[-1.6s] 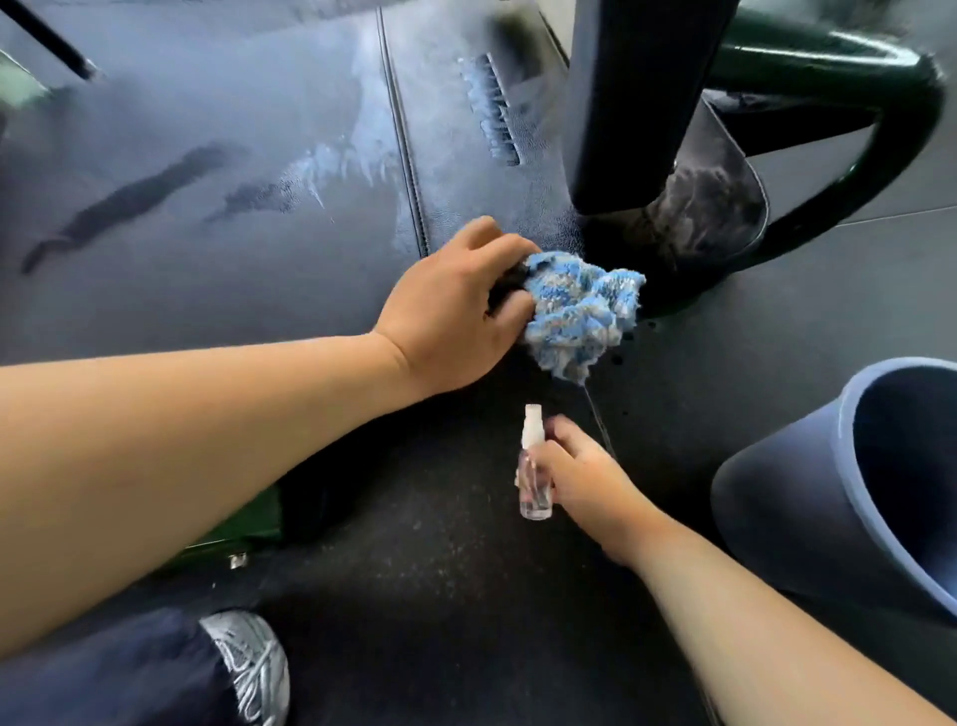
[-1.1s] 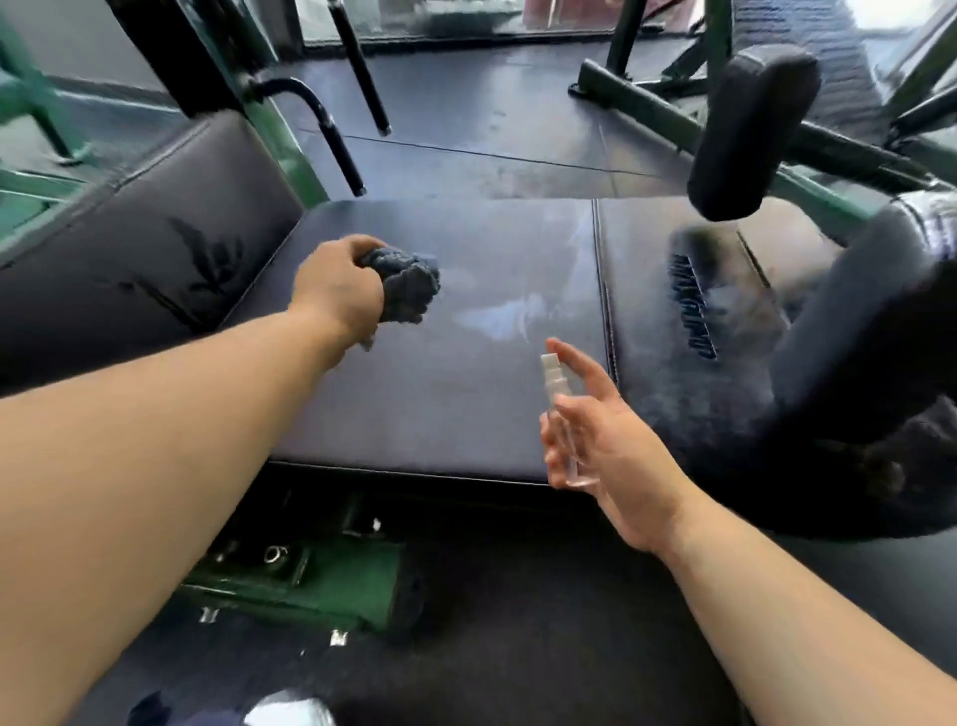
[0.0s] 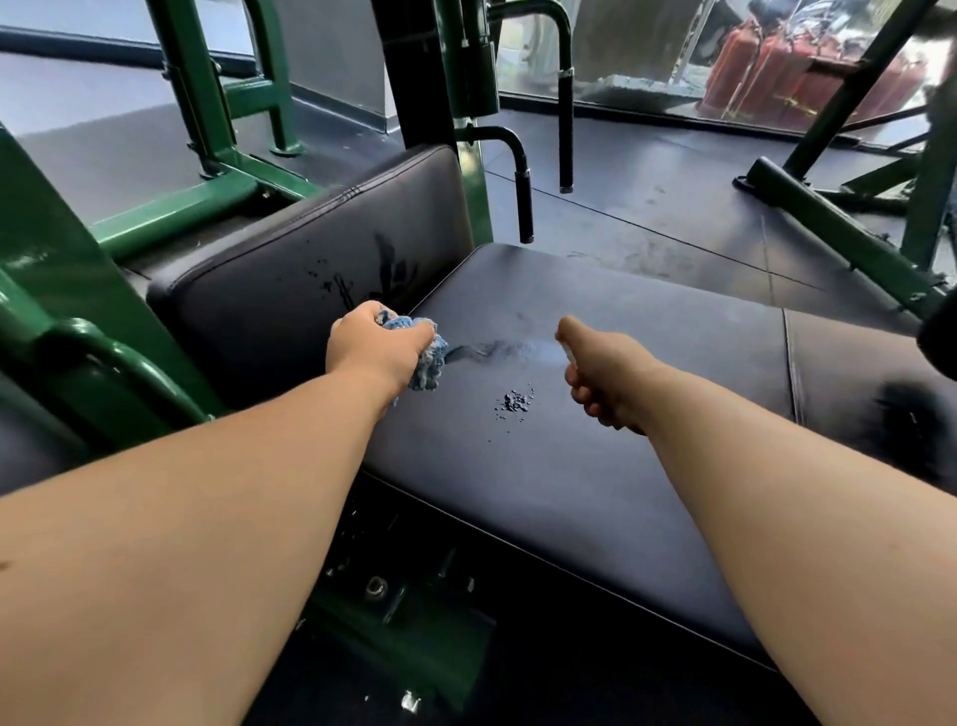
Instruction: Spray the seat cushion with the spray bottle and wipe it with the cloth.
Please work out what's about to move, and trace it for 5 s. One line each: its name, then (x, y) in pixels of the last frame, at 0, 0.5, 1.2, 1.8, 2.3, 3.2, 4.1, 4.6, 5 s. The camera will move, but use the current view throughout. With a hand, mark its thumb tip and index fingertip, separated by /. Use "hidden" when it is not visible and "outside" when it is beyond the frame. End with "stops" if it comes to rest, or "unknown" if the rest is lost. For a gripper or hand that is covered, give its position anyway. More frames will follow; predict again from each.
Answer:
blue and grey cloth: (422, 350) (422, 336) (404, 354) (423, 361) (471, 346) (572, 371) (561, 416) (524, 421) (606, 438)
small clear spray bottle: (570, 353) (552, 368) hidden hidden hidden hidden hidden hidden hidden
left hand: (430, 323)/(404, 336) (425, 304)/(401, 318) (395, 311)/(374, 327) (415, 319)/(393, 330) (485, 325)/(459, 329) (593, 364)/(567, 362) (582, 400)/(557, 394) (548, 406)/(525, 386) (641, 443)/(605, 426)
right hand: (556, 338)/(575, 373) (524, 348)/(558, 388) (533, 251)/(549, 302) (548, 207)/(555, 273) (678, 186)/(657, 258) (729, 383)/(758, 429) (802, 263)/(785, 340) (651, 442)/(684, 491) (762, 525)/(811, 614)

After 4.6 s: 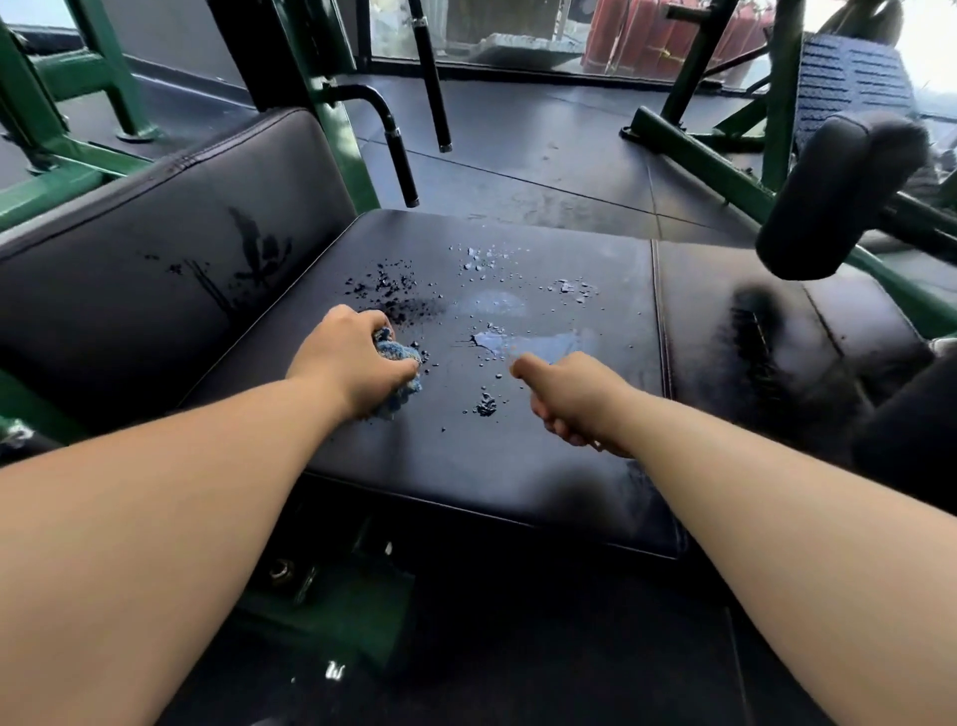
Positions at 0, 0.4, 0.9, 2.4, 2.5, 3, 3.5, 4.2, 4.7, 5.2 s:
blue and grey cloth: (398, 371) (474, 373) (556, 540) (603, 401) (545, 445) (506, 487) (580, 439) (536, 451) (522, 420) (483, 451)
small clear spray bottle: hidden hidden (575, 624) (552, 684) stops
left hand: (418, 352)/(394, 337) (506, 371)/(472, 361) (578, 548)/(548, 519) (479, 413)/(475, 369) (480, 414)/(476, 369) (479, 413)/(478, 368) (478, 411)/(477, 367) (478, 373)/(486, 348) (451, 364)/(491, 337) (453, 374)/(491, 343)
right hand: (513, 368)/(544, 407) (613, 422)/(657, 490) (549, 623)/(578, 656) (603, 420)/(592, 396) (557, 475)/(540, 458) (557, 505)/(526, 492) (618, 456)/(595, 435) (564, 463)/(536, 448) (538, 439)/(512, 420) (509, 483)/(486, 462)

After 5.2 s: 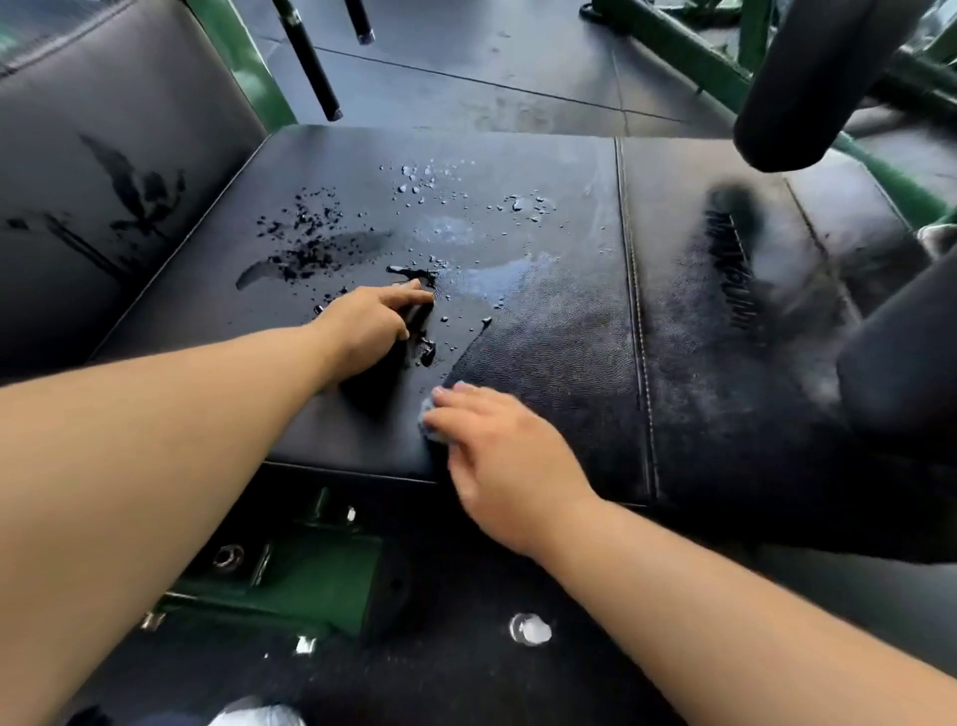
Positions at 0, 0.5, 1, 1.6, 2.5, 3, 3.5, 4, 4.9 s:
blue and grey cloth: (431, 418) (470, 352) (465, 292) (566, 271) (589, 280) (604, 242) (597, 203) (558, 153) (517, 172)
left hand: (393, 329)/(435, 289) (396, 301)/(429, 291) (458, 235)/(477, 222) (583, 317)/(604, 317) (599, 274)/(614, 255) (586, 226)/(609, 220) (580, 191)/(603, 175) (548, 159)/(561, 136) (502, 169)/(528, 158)
right hand: (462, 450)/(437, 429) (484, 379)/(456, 352) (481, 329)/(463, 308) (642, 163)/(639, 145) (680, 190)/(654, 176) (662, 189)/(642, 162) (656, 185)/(630, 161) (652, 171)/(638, 146) (644, 162)/(629, 142)

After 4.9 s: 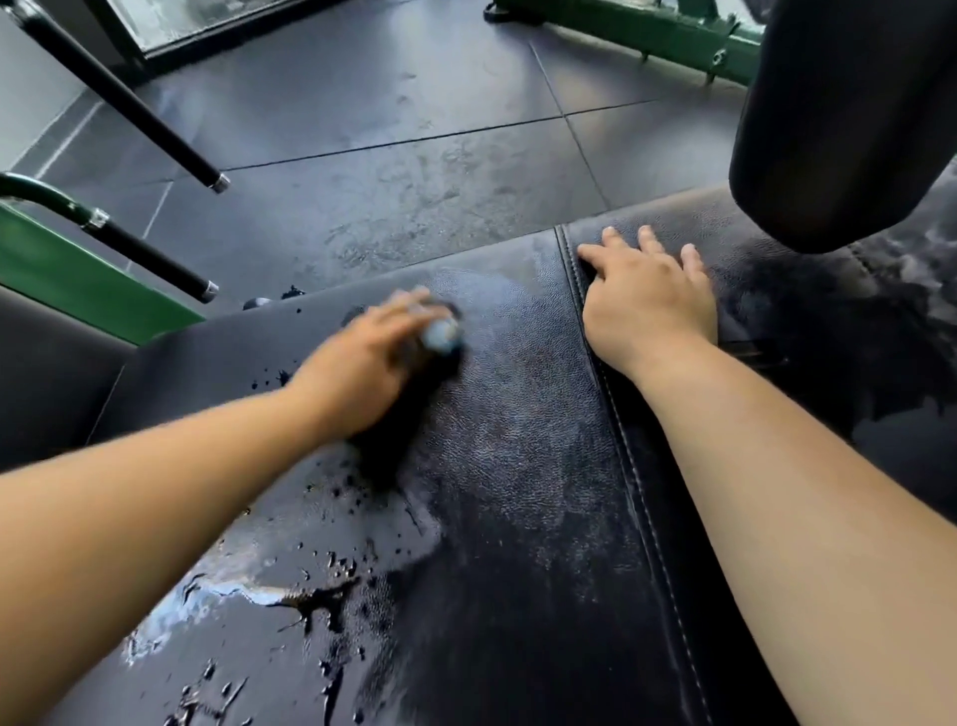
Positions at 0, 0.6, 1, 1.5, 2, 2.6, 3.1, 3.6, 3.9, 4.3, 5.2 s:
blue and grey cloth: (434, 331) (531, 222) (438, 241) (421, 249) (401, 288) (401, 337) (326, 314) (358, 284) (220, 339) (206, 385) (417, 497)
left hand: (411, 337)/(443, 305) (523, 226)/(518, 221) (436, 243)/(428, 247) (416, 249)/(411, 253) (402, 296)/(406, 263) (399, 352)/(396, 306) (327, 327)/(321, 297) (345, 296)/(348, 273) (248, 348)/(240, 327) (241, 406)/(241, 369) (213, 567)/(228, 510)
right hand: (607, 270)/(577, 235) (610, 269)/(606, 219) (607, 269)/(600, 219) (608, 267)/(602, 217) (609, 272)/(596, 226) (511, 339)/(483, 297) (435, 315)/(417, 275) (434, 307)/(420, 275) (439, 305)/(425, 276) (433, 312)/(419, 292) (385, 529)/(380, 493)

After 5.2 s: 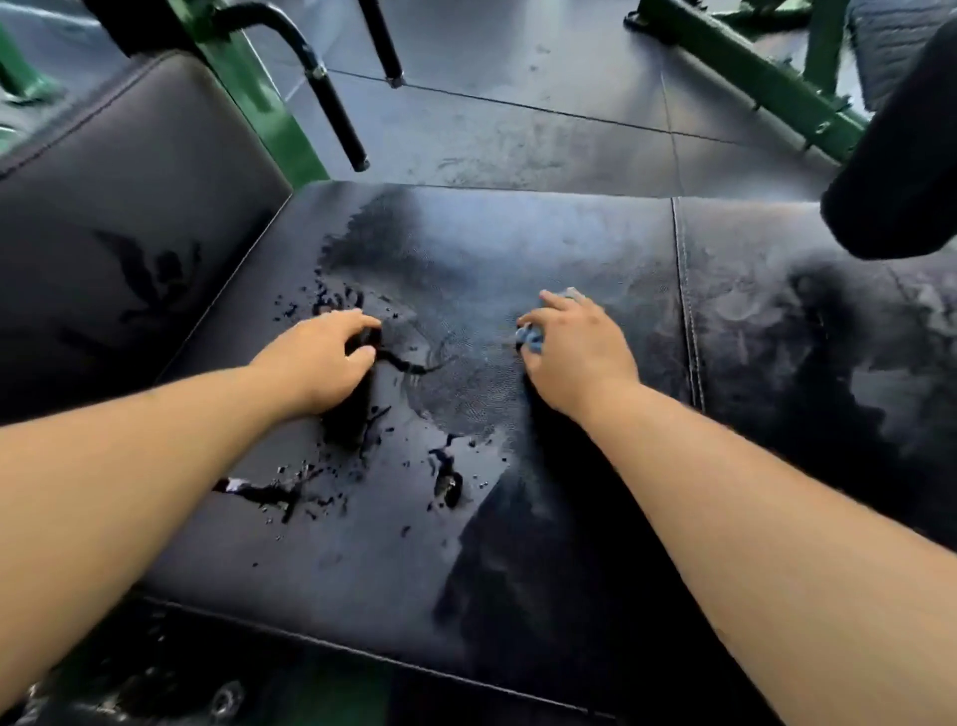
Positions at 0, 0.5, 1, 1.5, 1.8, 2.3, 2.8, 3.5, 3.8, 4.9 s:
blue and grey cloth: (532, 337) (528, 397) (448, 540) (482, 681) (501, 486) (373, 539) (278, 652) (320, 544) (414, 527) (139, 510)
left hand: (368, 342)/(377, 313) (343, 411)/(363, 359) (315, 464)/(347, 411) (296, 484)/(329, 430) (287, 497)/(305, 441) (222, 513)/(231, 455) (200, 515)/(198, 457) (211, 454)/(212, 406) (402, 556)/(410, 502) (123, 525)/(152, 498)
right hand: (508, 348)/(501, 331) (517, 410)/(502, 369) (459, 556)/(427, 506) outside/(445, 672) (495, 509)/(475, 458) (374, 558)/(345, 503) (297, 686)/(273, 638) (329, 597)/(345, 410) (449, 438)/(425, 389) (375, 434)/(374, 387)

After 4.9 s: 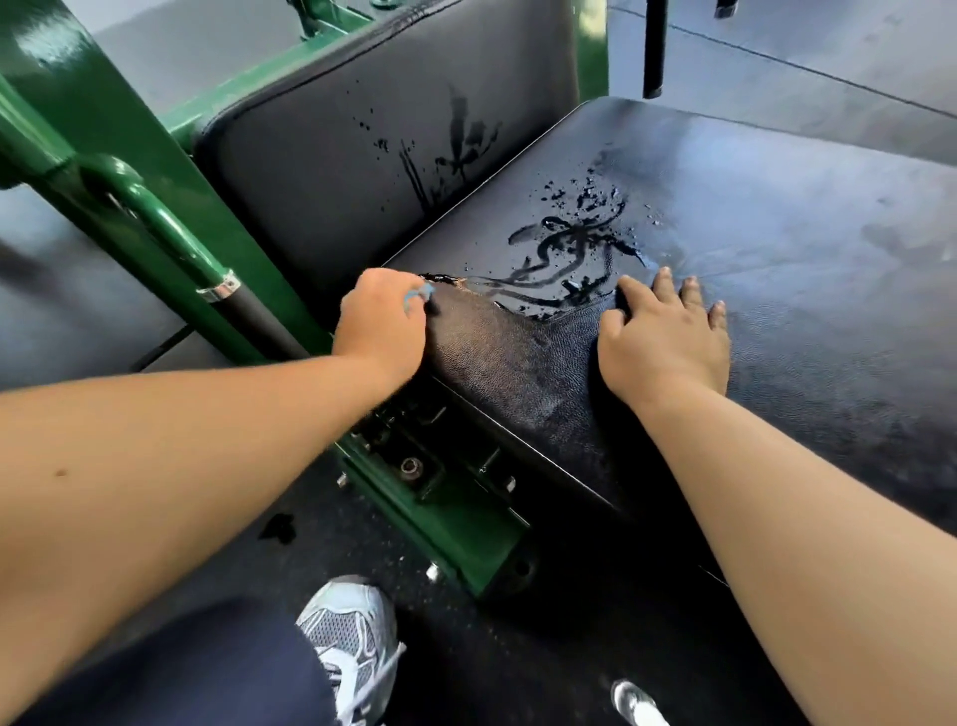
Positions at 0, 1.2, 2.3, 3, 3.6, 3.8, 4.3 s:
blue and grey cloth: (419, 295) (557, 359) (402, 249) (556, 268) (587, 257) (495, 211) (554, 214)
left hand: (409, 298)/(426, 292) (537, 393)/(576, 383) (394, 253)/(411, 249) (557, 285)/(575, 275) (587, 266)/(596, 254) (491, 223)/(507, 220) (552, 240)/(575, 224)
right hand: (615, 307)/(621, 273) (625, 306)/(622, 268) (626, 306)/(622, 271) (692, 297)/(681, 261) (731, 250)/(718, 229) (729, 260)/(719, 234) (741, 253)/(728, 234)

